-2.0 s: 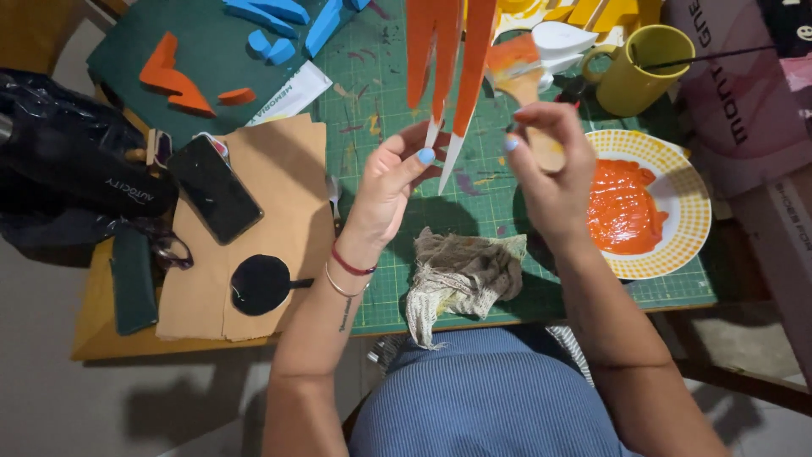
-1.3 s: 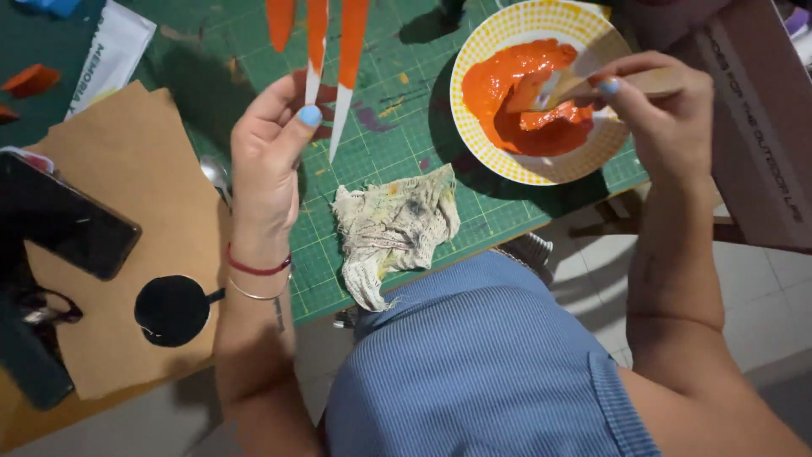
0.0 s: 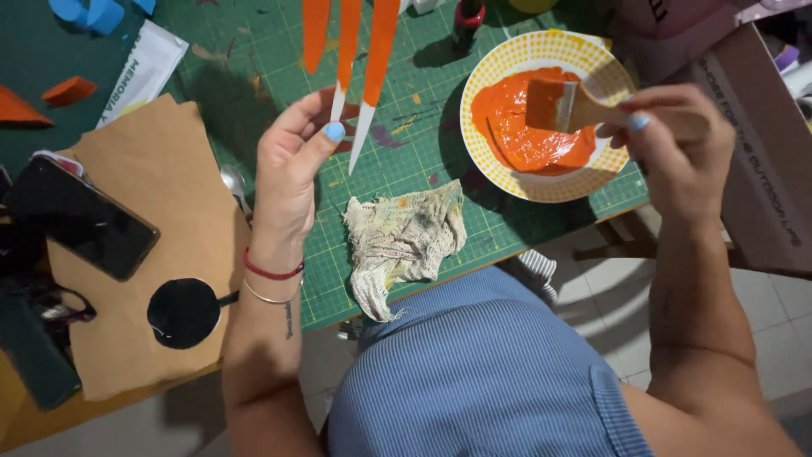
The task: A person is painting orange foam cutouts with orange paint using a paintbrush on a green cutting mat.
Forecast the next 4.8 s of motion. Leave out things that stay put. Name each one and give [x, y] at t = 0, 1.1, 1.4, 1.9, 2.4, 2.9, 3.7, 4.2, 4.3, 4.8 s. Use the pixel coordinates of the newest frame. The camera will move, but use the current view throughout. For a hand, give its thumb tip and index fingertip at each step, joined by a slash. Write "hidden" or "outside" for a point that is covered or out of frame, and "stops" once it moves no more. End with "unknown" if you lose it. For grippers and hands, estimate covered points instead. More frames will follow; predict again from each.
orange pronged foam cutout with white tips: [350, 41] outside outside outside outside outside outside outside outside outside
wide wooden-handled paintbrush: [603, 114] [454, 82] [437, 79] [418, 50] [424, 33] [539, 51] [401, 125] [382, 117] [381, 115] [407, 146]
left hand: [342, 127]/[340, 90] [339, 131]/[330, 89] [341, 131]/[330, 89] [342, 132]/[334, 90] [338, 132]/[331, 94] [332, 126]/[331, 91] [334, 124]/[323, 90] [336, 126]/[328, 99] [334, 125]/[325, 99] [314, 118]/[305, 88]
right hand: [636, 115]/[628, 104] [491, 94]/[513, 81] [467, 95]/[487, 93] [440, 75]/[452, 74] [458, 61]/[473, 54] [610, 91]/[617, 77] [414, 147]/[414, 143] [399, 128]/[396, 136] [397, 137]/[398, 136] [420, 175]/[437, 170]

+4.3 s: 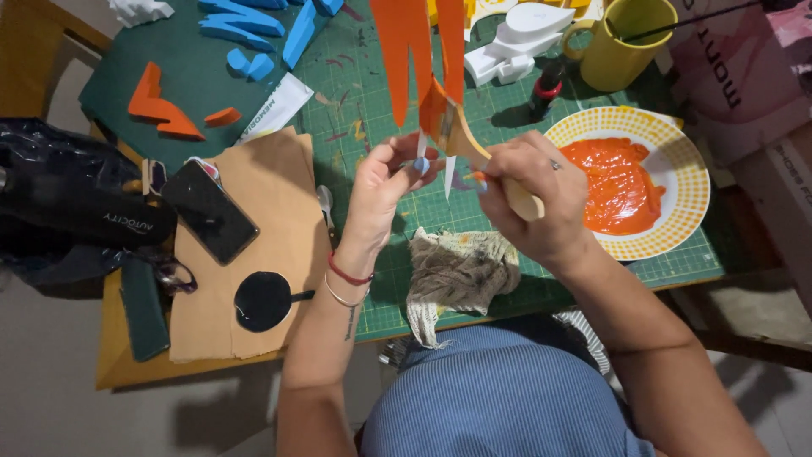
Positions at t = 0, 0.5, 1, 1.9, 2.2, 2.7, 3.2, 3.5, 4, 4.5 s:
orange pronged foam cutout with white tips: [420, 51] [396, 54] [402, 52] [402, 45] [402, 46] [406, 43] [422, 43] [429, 41] [417, 40] [416, 36]
wide wooden-handled paintbrush: [475, 151] [491, 177] [459, 167] [527, 102] [504, 118] [485, 124] [472, 106] [474, 90] [480, 83] [491, 114]
left hand: [426, 160]/[422, 140] [412, 153]/[408, 130] [418, 154]/[410, 130] [413, 153]/[408, 130] [414, 153]/[408, 127] [410, 158]/[410, 130] [422, 159]/[415, 131] [419, 162]/[418, 133] [413, 166]/[416, 136] [411, 161]/[412, 129]
right hand: [484, 169]/[485, 168] [497, 201]/[512, 199] [462, 184]/[458, 188] [549, 124]/[553, 133] [526, 147]/[533, 144] [497, 146]/[507, 138] [471, 133]/[480, 132] [479, 117]/[485, 118] [502, 116]/[502, 114] [506, 148]/[507, 141]

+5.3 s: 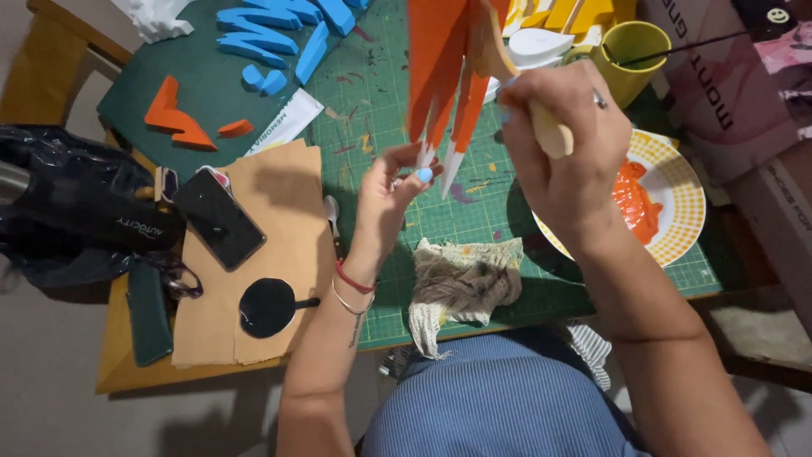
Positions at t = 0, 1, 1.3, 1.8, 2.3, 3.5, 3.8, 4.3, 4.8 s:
orange pronged foam cutout with white tips: [449, 56] [428, 55] [419, 55] [423, 56] [416, 61] [423, 71] [419, 69] [422, 64] [421, 59]
wide wooden-handled paintbrush: [505, 69] [579, 61] [603, 73] [564, 79] [479, 130] [472, 115] [458, 118] [472, 90] [467, 95]
left hand: [426, 176]/[423, 147] [421, 168]/[419, 142] [415, 169]/[413, 145] [416, 168]/[410, 141] [403, 163]/[389, 132] [416, 163]/[407, 142] stops
right hand: [515, 98]/[515, 95] [630, 86]/[624, 73] [651, 105]/[652, 91] [585, 122]/[565, 92] [484, 154]/[475, 144] [468, 132]/[492, 124] [439, 144]/[468, 125] [454, 118]/[489, 101] [454, 121]/[482, 101]

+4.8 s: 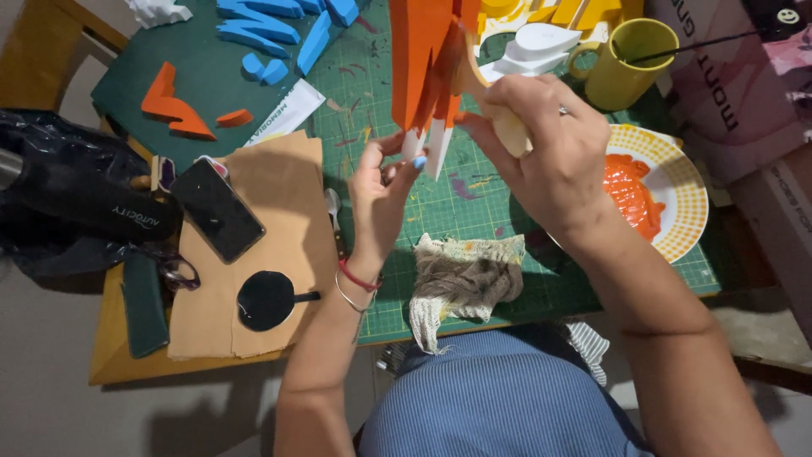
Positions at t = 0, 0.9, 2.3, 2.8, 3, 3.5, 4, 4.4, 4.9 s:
orange pronged foam cutout with white tips: [430, 51] [425, 48] [502, 36] [498, 34] [499, 36] [426, 49] [429, 48] stops
wide wooden-handled paintbrush: [480, 89] [466, 146] hidden hidden hidden [563, 95] [463, 25] [455, 113] [472, 29]
left hand: [422, 157]/[410, 137] [412, 161]/[401, 137] [435, 166]/[433, 141] [439, 167]/[432, 139] [439, 168]/[432, 138] [418, 151]/[412, 123] [413, 155]/[415, 129] [411, 157]/[406, 128] [414, 156]/[407, 125]
right hand: [465, 115]/[496, 94] [453, 178]/[477, 151] unknown

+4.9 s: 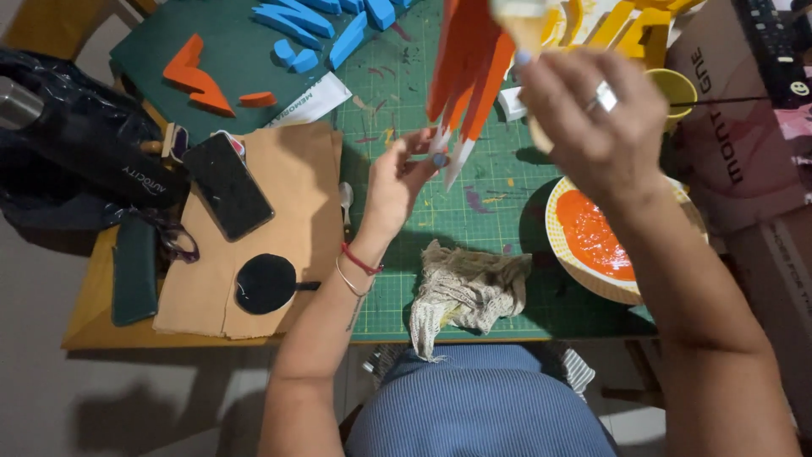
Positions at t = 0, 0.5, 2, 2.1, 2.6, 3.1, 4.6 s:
orange pronged foam cutout with white tips: [472, 53] [462, 59] [415, 71] [414, 71] [442, 84] [447, 81] [400, 85]
wide wooden-handled paintbrush: [529, 46] [493, 176] [596, 123] [588, 128] [561, 137] [572, 139] [529, 170]
left hand: [440, 159]/[438, 129] [444, 153]/[432, 124] [423, 150]/[427, 124] [422, 150]/[428, 122] [433, 172]/[444, 144] [436, 175]/[448, 150] [405, 149]/[415, 122]
right hand: [520, 68]/[527, 62] [501, 207]/[500, 196] [646, 126]/[649, 119] [643, 128]/[642, 120] [609, 134]/[601, 125] [622, 135]/[617, 129] [580, 169]/[564, 159]

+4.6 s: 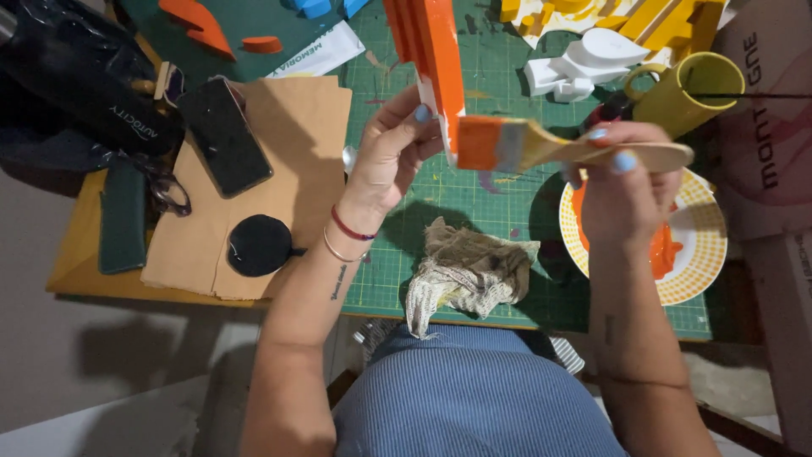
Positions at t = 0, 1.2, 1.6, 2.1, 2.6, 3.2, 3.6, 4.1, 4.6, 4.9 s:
orange pronged foam cutout with white tips: [429, 38] [435, 36] [448, 38] [459, 40] [409, 34] [400, 30] [410, 32] [423, 35] stops
wide wooden-handled paintbrush: [561, 150] [574, 145] [625, 132] [554, 157] [500, 177] [555, 149] [531, 133] [546, 138] [533, 154] [510, 154]
left hand: [427, 113]/[440, 83] [432, 121]/[449, 94] [435, 123]/[450, 97] [440, 128]/[452, 103] [412, 102]/[419, 68] [421, 98]/[406, 70] [429, 103]/[419, 78] [439, 110]/[426, 84] [439, 112]/[414, 101] [444, 115]/[416, 106]
right hand: [619, 154]/[602, 141] [628, 143]/[608, 134] [677, 158]/[669, 138] [572, 194]/[564, 164] [518, 202]/[505, 183] [596, 158]/[585, 142] [572, 139]/[562, 126] [582, 142]/[572, 127] [563, 172]/[572, 163] [530, 166]/[536, 163]

